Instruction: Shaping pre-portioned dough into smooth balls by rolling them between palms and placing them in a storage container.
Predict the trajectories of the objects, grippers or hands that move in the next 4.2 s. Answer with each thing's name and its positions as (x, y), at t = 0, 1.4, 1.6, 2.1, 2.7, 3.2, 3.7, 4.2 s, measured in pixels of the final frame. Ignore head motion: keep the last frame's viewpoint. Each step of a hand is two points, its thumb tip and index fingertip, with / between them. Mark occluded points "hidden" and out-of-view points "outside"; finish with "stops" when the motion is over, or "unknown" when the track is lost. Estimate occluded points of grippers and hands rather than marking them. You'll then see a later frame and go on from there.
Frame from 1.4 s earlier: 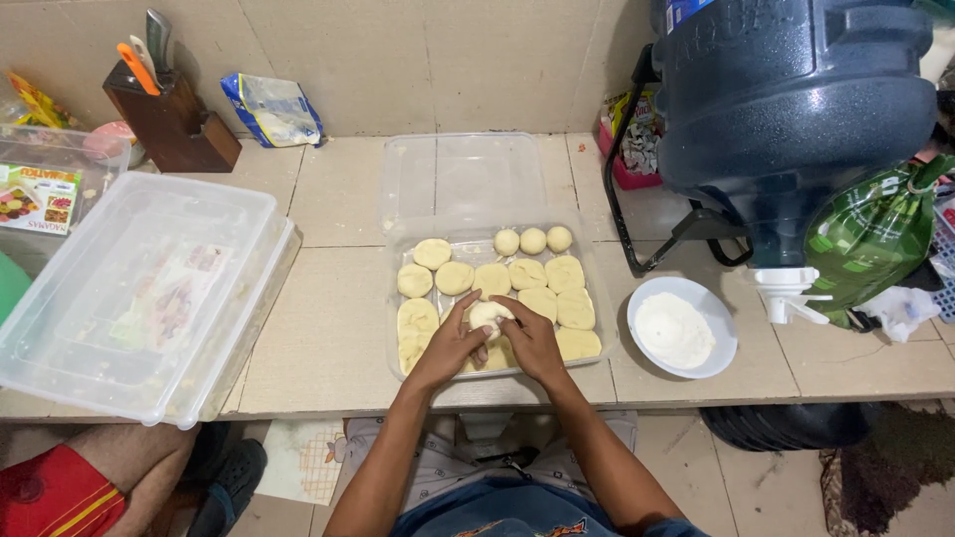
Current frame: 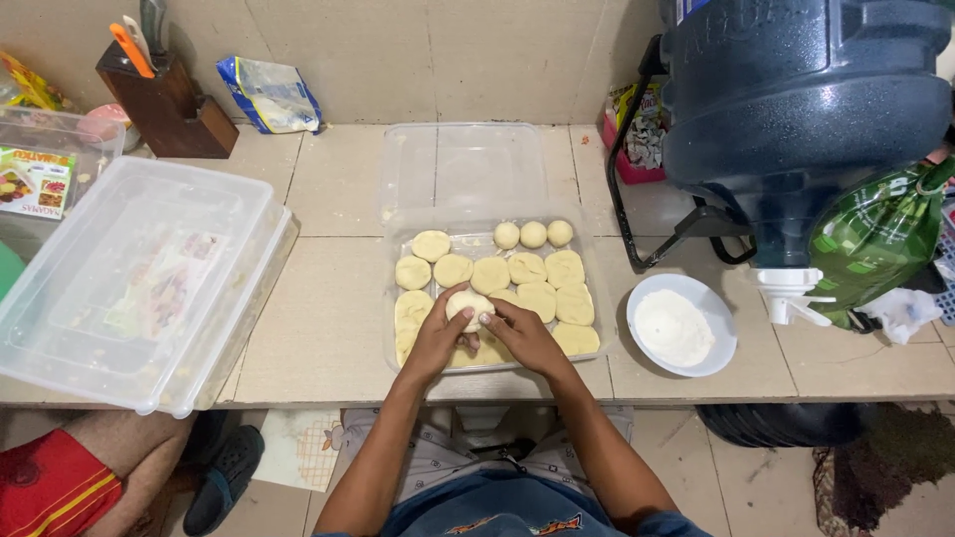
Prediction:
left hand: (471, 310)/(468, 285) (476, 311)/(474, 292) (482, 317)/(475, 291) (481, 310)/(477, 290) (473, 318)/(471, 294) (489, 318)/(480, 293) (467, 303)/(471, 291) (482, 311)/(472, 286)

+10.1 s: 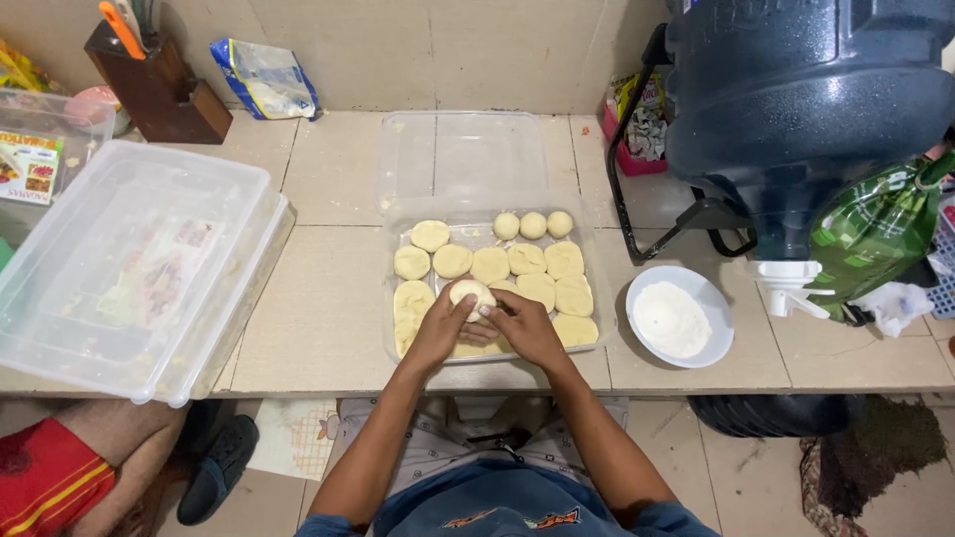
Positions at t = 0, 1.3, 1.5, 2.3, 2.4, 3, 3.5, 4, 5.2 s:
left hand: (489, 301)/(486, 281) (465, 318)/(481, 281) (491, 306)/(488, 294) (492, 304)/(484, 287) (485, 304)/(477, 284) (471, 320)/(477, 270) (481, 299)/(480, 276) (481, 294)/(477, 275) (482, 304)/(479, 284)

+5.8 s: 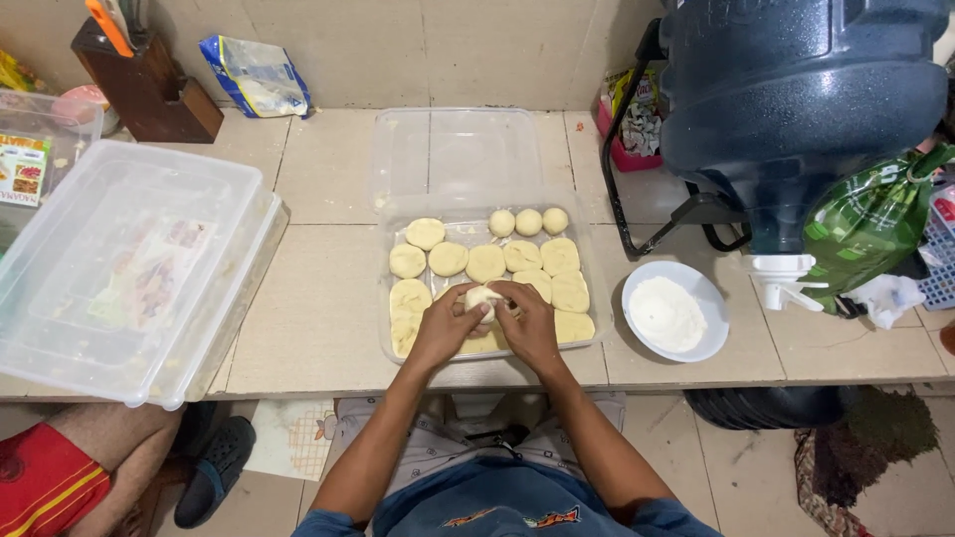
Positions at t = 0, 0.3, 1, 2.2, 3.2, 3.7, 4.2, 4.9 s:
left hand: (492, 309)/(484, 287) (479, 306)/(472, 284) (482, 301)/(476, 275) (474, 326)/(467, 274) (481, 301)/(476, 281) (468, 302)/(458, 284) (470, 325)/(472, 294) (473, 291)/(475, 279)
right hand: (496, 303)/(489, 289) (492, 304)/(486, 288) (487, 307)/(476, 277) (479, 310)/(475, 280) (487, 306)/(483, 278) (496, 309)/(485, 285) (476, 309)/(474, 279) (485, 314)/(484, 280)

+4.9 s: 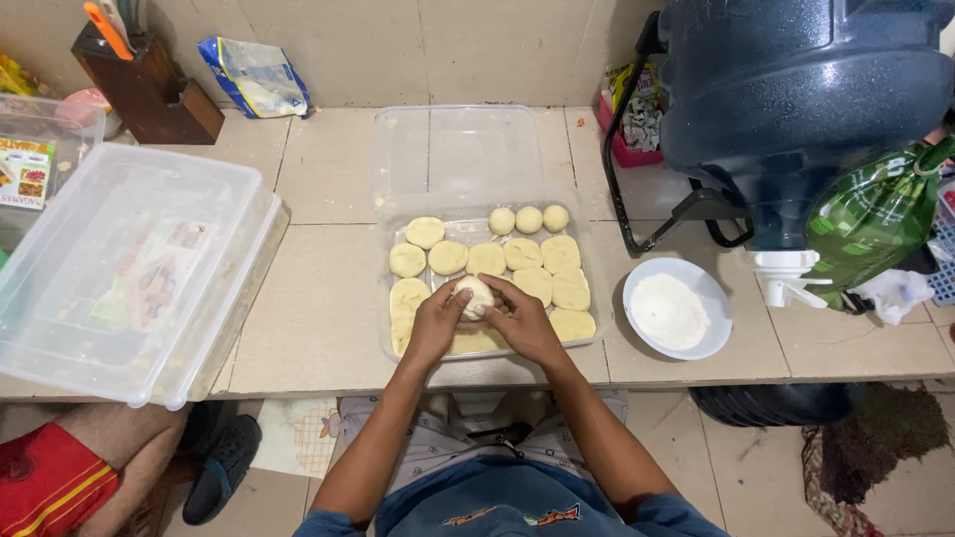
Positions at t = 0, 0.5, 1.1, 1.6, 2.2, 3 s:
left hand: (472, 290)/(475, 278) (474, 302)/(463, 283) (483, 328)/(485, 285) (462, 287)/(458, 271) (467, 300)/(460, 282) (488, 326)/(486, 281)

